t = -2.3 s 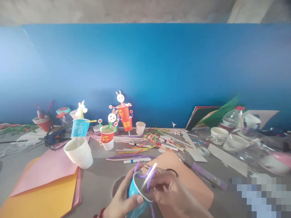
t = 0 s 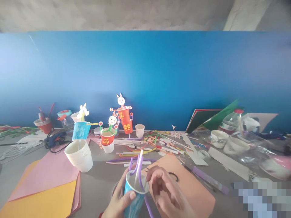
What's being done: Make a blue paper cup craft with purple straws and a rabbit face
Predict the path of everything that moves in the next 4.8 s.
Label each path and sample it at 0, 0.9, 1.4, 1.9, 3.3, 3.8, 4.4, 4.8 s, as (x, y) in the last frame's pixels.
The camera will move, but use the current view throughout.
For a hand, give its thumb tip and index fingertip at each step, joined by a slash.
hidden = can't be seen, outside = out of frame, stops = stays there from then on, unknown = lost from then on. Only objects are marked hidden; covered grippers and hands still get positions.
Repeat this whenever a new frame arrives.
left hand: (132, 191)/(137, 166) (132, 200)/(136, 166) (133, 203)/(138, 166) (135, 206)/(142, 170) (135, 201)/(136, 166) (137, 199)/(137, 166) (140, 199)/(136, 166) (143, 200)/(135, 167)
right hand: (149, 191)/(152, 189) (145, 210)/(143, 195) (147, 214)/(145, 203) outside/(155, 207) (152, 204)/(146, 188) (150, 196)/(149, 191) (151, 187)/(149, 186) (146, 186)/(150, 189)

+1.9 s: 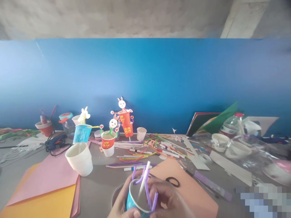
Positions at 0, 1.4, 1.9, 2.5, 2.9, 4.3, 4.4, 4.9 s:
blue paper cup with purple straws: (139, 201) (137, 198) (138, 197) stops
left hand: (135, 212)/(142, 174) (136, 206)/(136, 170) (138, 205)/(137, 170) (140, 205)/(137, 170) (143, 206)/(135, 171) (136, 202)/(135, 166) (136, 202)/(135, 168) (136, 203)/(135, 170)
right hand: outside/(155, 213) (152, 210)/(146, 193) (151, 201)/(149, 196) (151, 192)/(149, 191) (146, 190)/(151, 194) (148, 202)/(147, 195) (148, 205)/(150, 197) (147, 202)/(149, 195)

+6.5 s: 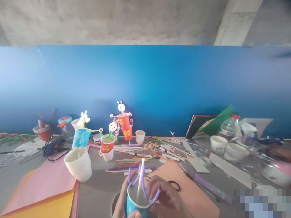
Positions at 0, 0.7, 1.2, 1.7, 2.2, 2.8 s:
right hand: (148, 207)/(152, 204) (152, 217)/(154, 204) (150, 207)/(154, 204) (150, 206)/(155, 207) stops

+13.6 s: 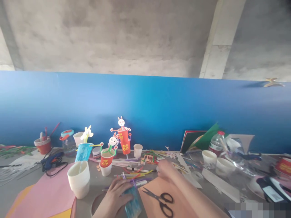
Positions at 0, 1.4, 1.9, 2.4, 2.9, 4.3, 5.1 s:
blue paper cup with purple straws: (132, 202) (177, 176) (182, 180) (159, 173) (136, 166) stops
small white paper circle: hidden (141, 205) (142, 209) (144, 213) (145, 216) outside (148, 217)
peach paper sheet: (165, 200) (165, 200) (165, 200) (165, 200) (165, 200) (166, 209) (166, 213)
left hand: (124, 199)/(134, 200) (138, 202)/outside outside unknown
right hand: (158, 172)/(158, 167) (170, 193)/(170, 186) (181, 177)/(184, 167) (143, 175)/(134, 159) (154, 178)/(147, 172) outside/(157, 209) outside

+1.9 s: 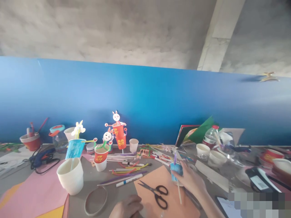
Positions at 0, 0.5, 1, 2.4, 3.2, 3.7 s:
blue paper cup with purple straws: (176, 172) (154, 166) (132, 160) stops
small white paper circle: (137, 203) (139, 206) (140, 208) (144, 211) stops
peach paper sheet: (164, 195) (164, 195) (164, 195) (161, 203) stops
right hand: (176, 170)/(179, 160) (139, 169)/(129, 154) (149, 172)/(142, 166) (160, 213)/(152, 201) (154, 217)/(147, 214) (155, 216)/(147, 213)

